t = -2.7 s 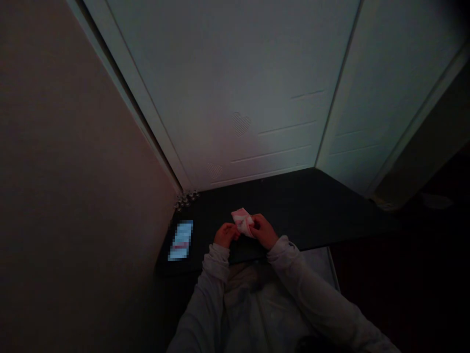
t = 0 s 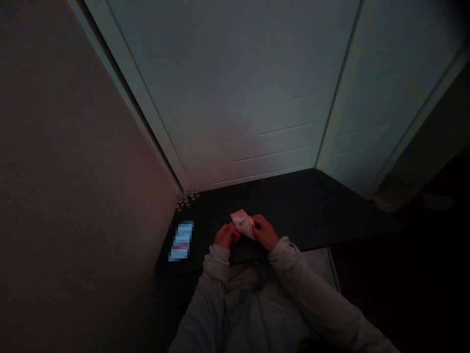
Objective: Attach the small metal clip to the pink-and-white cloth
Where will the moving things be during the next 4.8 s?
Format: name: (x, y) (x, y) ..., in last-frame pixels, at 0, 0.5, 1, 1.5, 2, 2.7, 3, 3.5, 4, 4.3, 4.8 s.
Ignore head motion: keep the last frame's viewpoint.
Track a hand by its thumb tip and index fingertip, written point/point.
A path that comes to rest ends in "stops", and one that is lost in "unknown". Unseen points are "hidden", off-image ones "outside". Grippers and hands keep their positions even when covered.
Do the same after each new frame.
left hand: (232, 223)/(235, 229) (234, 224)/(236, 228) (236, 225)/(236, 227) (236, 226)/(236, 226) (237, 227)/(236, 224) stops
right hand: (251, 227)/(247, 226) (251, 227)/(248, 226) (250, 227)/(248, 226) (250, 227)/(247, 225) (250, 227)/(248, 225) (251, 228)/(248, 223) (251, 226)/(249, 221) (251, 222)/(249, 215) (249, 225)/(245, 217) stops

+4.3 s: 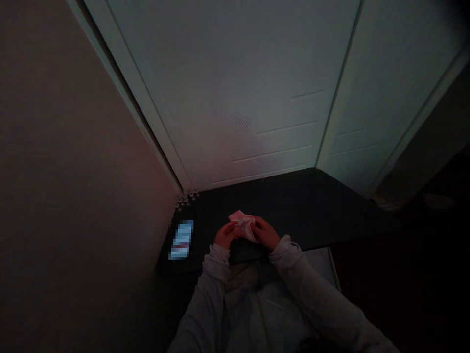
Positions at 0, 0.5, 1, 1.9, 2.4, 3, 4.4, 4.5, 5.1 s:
left hand: (240, 229)/(238, 223) (239, 229)/(237, 223) (238, 229)/(237, 223) (235, 226)/(235, 223) (232, 223)/(233, 224) (232, 224)/(232, 224) (236, 229)/(233, 226) (236, 228)/(233, 226) (232, 227)/(235, 227)
right hand: (250, 225)/(246, 219) (250, 226)/(245, 219) (249, 227)/(245, 219) (247, 231)/(245, 219) (245, 233)/(242, 222) (244, 233)/(241, 223) (251, 229)/(245, 218) (250, 229)/(244, 218) (246, 234)/(240, 228)

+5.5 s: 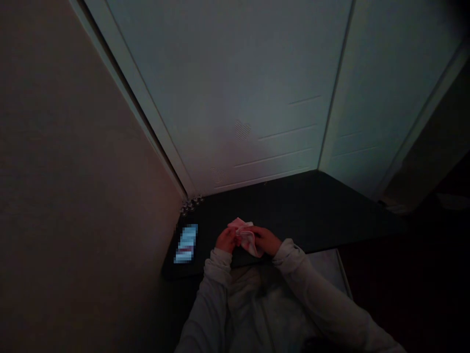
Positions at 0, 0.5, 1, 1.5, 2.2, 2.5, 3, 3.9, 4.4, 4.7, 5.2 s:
pink-and-white cloth: (247, 236) (247, 238) (248, 236) (282, 216) (260, 223) (312, 207) (275, 218) stops
small shiny clip: (241, 234) (241, 236) (241, 234) (237, 227) (241, 230) (241, 228) (240, 229) (251, 231) stops
left hand: (236, 229)/(237, 230) (233, 228)/(236, 232) (235, 231)/(232, 233) (236, 233)/(231, 231) (238, 235)/(234, 233) (239, 235)/(235, 233) (239, 236)/(234, 232) (251, 234)/(249, 227) (252, 235)/(249, 228) (247, 230)/(245, 228) (250, 231)/(246, 230)
right hand: (250, 239)/(242, 233) (249, 240)/(240, 233) (252, 234)/(246, 227) (281, 213)/(280, 207) (256, 234)/(252, 229) (322, 201)/(323, 195) (264, 224)/(259, 220) (258, 227)/(256, 226) (258, 229)/(263, 235) (259, 226)/(264, 234) (258, 227)/(266, 233)

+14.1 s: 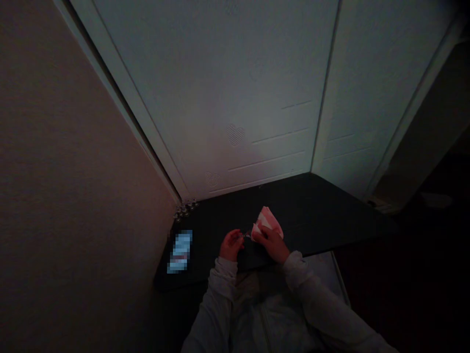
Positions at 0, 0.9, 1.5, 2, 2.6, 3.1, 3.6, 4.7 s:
left hand: (242, 238)/(239, 231) (247, 240)/(241, 231) (242, 234)/(242, 240) (249, 242)/(244, 234) (248, 242)/(247, 240) (248, 242)/(245, 241) (251, 245)/(244, 236) (250, 245)/(243, 231)

